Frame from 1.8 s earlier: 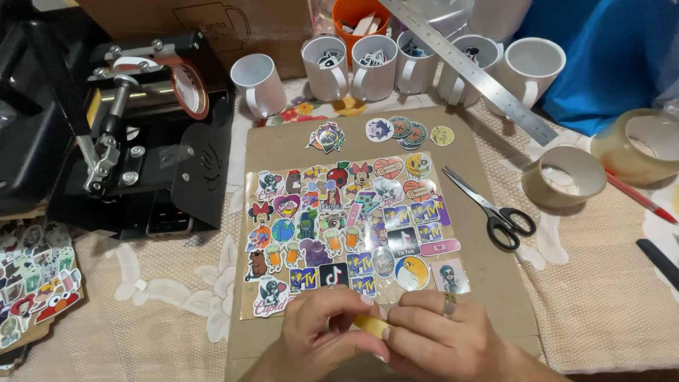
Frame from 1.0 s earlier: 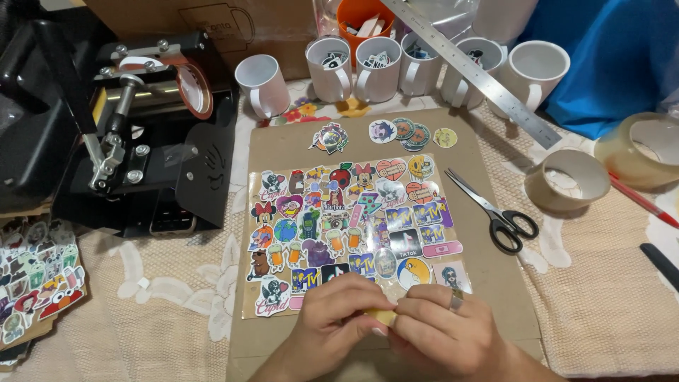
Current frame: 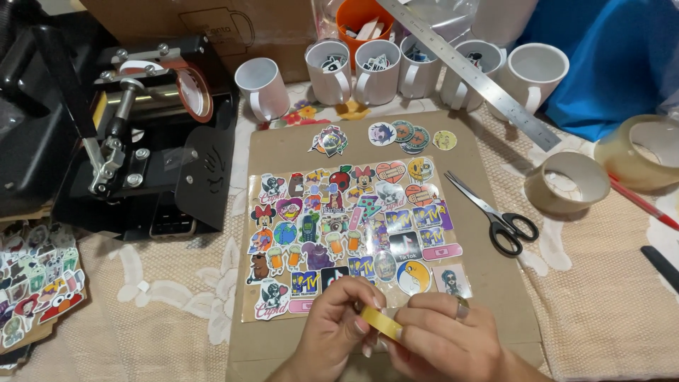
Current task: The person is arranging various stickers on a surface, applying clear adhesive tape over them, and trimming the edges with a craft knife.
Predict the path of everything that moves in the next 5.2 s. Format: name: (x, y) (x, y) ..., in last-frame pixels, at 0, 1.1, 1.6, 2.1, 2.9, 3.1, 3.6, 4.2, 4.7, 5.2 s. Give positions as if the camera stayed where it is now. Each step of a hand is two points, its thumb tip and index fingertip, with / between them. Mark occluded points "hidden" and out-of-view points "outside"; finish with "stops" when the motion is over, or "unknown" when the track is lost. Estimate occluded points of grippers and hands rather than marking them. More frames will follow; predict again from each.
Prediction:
small yellow tape roll: (382, 323) (379, 304) (378, 308) (376, 303) (377, 299) (376, 302) (377, 301) (382, 308) stops
left hand: (363, 320)/(373, 306) (356, 302)/(376, 289) (362, 302)/(375, 293) (370, 308)/(384, 292) (360, 298)/(379, 285) (371, 306)/(381, 293) (369, 296)/(381, 294) (371, 306)/(385, 298) (372, 303)/(386, 296) (376, 304)/(389, 297)
right hand: (387, 336)/(394, 330) (391, 328)/(400, 315) (390, 327)/(395, 319) (389, 322)/(392, 310) (390, 318)/(395, 311) (390, 319)/(394, 310) (386, 322)/(396, 317) (388, 329)/(402, 328) (393, 328)/(394, 319) (389, 329)/(396, 319)

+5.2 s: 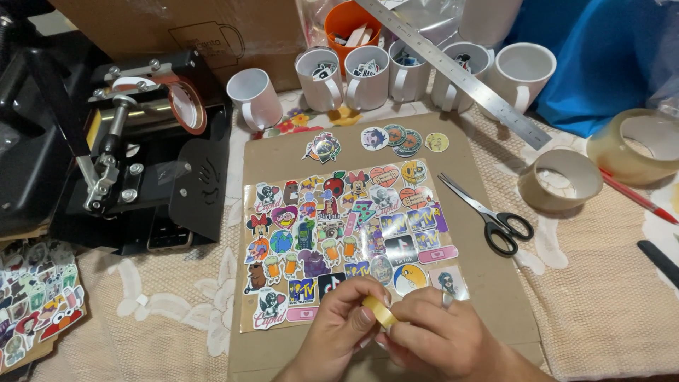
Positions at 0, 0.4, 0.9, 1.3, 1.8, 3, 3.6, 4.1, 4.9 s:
small yellow tape roll: (380, 312) (380, 290) (378, 271) (380, 273) (381, 273) (386, 249) (387, 247) (389, 245) (385, 249)
left hand: (370, 310)/(383, 302) (375, 282)/(385, 282) (373, 258)/(379, 258) (375, 261)/(381, 262) (375, 259)/(381, 260) (346, 247)/(355, 236) (358, 254)/(361, 246) (352, 249)/(359, 239) (360, 257)/(360, 259)
right hand: (383, 335)/(390, 325) (379, 316)/(393, 304) (377, 305)/(392, 281) (380, 310)/(391, 282) (379, 310)/(396, 285) (386, 277)/(384, 265) (389, 271)/(379, 262) (389, 268)/(385, 262) (389, 272)/(377, 264)

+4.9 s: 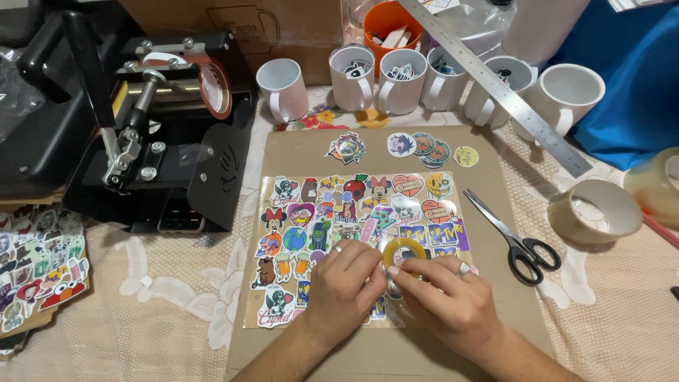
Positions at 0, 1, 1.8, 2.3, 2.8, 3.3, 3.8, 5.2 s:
small yellow tape roll: (405, 258) (412, 256) (398, 276) (387, 293) (389, 317) (395, 326) (400, 339) (404, 333)
black-handled scissors: (515, 240) (515, 240) (515, 240) (515, 240) (515, 240) (520, 245) (504, 343) (484, 328)
left hand: (378, 263)/(378, 265) (383, 256)/(384, 252) (372, 259)/(380, 264) (373, 262)/(379, 261) (370, 261)/(380, 262) (388, 272)/(395, 276) (397, 283)/(400, 286) (398, 282)/(403, 287)
right hand: (407, 282)/(395, 272) (408, 279)/(400, 271) (393, 289)/(397, 267) (383, 287)/(399, 269) (520, 263)/(517, 242) (531, 271)/(528, 245) outside/(500, 350) (488, 374)/(487, 332)

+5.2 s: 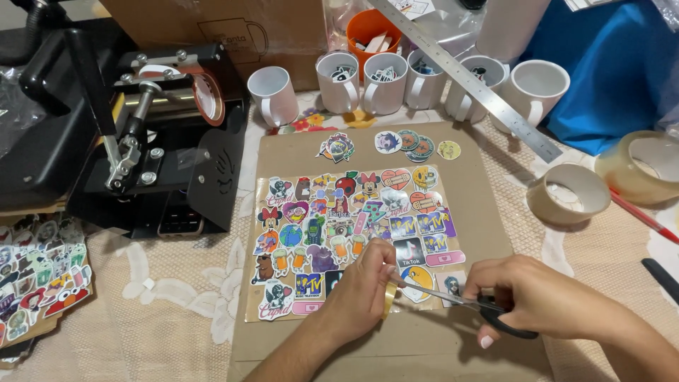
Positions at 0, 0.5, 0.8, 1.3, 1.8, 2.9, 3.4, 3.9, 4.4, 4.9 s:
small yellow tape roll: (388, 297) (378, 281) (411, 253) (489, 208) stops
black-handled scissors: (470, 305) (396, 288) (418, 262) (484, 220) (498, 236) stops
small piece of clear tape: hidden (362, 235) (368, 232) (370, 237) (412, 312) (422, 334) (422, 348) (424, 336) stops
left hand: (388, 266)/(392, 271) (358, 248)/(365, 247) (355, 241)/(362, 244) (370, 242)/(366, 238) (406, 325)/(407, 316) (393, 344)/(397, 353) (413, 368)/(414, 364) (406, 354)/(419, 325) (413, 328)/(407, 273) (414, 341)/(413, 281)
right hand: (476, 348)/(473, 310) (378, 307)/(386, 290) (414, 280)/(415, 264) (489, 253)/(488, 219) (464, 348)/(449, 337) (430, 334)/(433, 345) (427, 349)/(431, 360) (427, 344)/(424, 334) (442, 356)/(437, 328) (454, 376)/(433, 333)

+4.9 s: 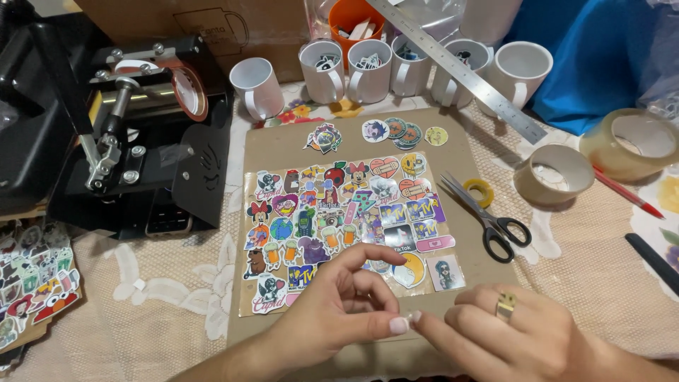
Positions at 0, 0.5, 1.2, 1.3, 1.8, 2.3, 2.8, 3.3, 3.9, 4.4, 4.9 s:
round yellow sticker: (436, 136) (436, 136) (434, 136) (444, 140) (456, 143) (400, 260) (395, 301) (397, 311) (393, 304) (390, 276) (388, 282)
small piece of clear tape: (411, 317) (444, 114) (443, 112) (458, 118) (485, 117) (428, 319) (418, 314) (409, 310) hidden hidden hidden
left hand: (404, 325)/(403, 267) (307, 211)/(327, 213) (299, 206)/(310, 205) (299, 206)/(310, 205) (300, 207)/(310, 205) (375, 254)/(393, 264) (390, 290)/(381, 304) (395, 300)/(382, 314) (395, 302)/(392, 305) (343, 271)/(362, 298) (379, 282)/(375, 292)
right hand: (444, 357)/(423, 317) (450, 150)/(443, 114) (440, 151)/(448, 112) (447, 149)/(458, 119) (466, 148)/(482, 123) (445, 319)/(444, 309) (441, 307)/(429, 305) (433, 299)/(418, 308) (419, 308)/(405, 297) (410, 271)/(401, 261) (399, 276)/(403, 273)

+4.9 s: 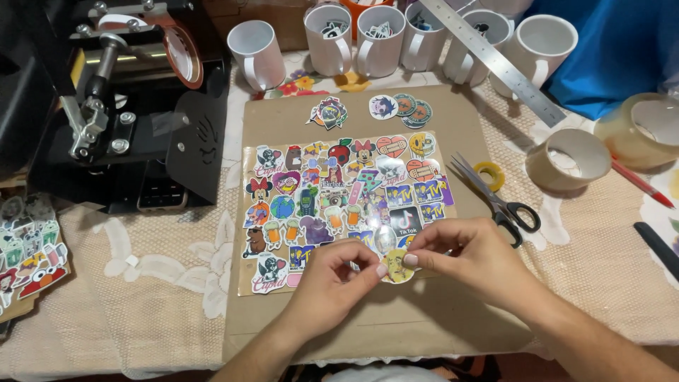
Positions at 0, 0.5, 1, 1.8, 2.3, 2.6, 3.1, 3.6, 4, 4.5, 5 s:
left hand: (385, 266)/(380, 276) (376, 260)/(375, 268) (381, 261)/(372, 270) (400, 334)/(402, 269) (377, 248)/(367, 196) (374, 242)/(368, 196) (373, 241)/(368, 194) (353, 210)/(319, 171) (272, 196)/(224, 166) (232, 222)/(220, 209) (235, 209)/(222, 203)
right hand: (405, 260)/(409, 257) (405, 260)/(403, 245) (404, 263)/(403, 247) (426, 234)/(428, 230) (376, 264)/(380, 198) (366, 247)/(375, 180) (365, 244)/(374, 181) (365, 240)/(387, 182) (418, 187)/(433, 152) (437, 174)/(437, 151) (432, 176)/(431, 155)

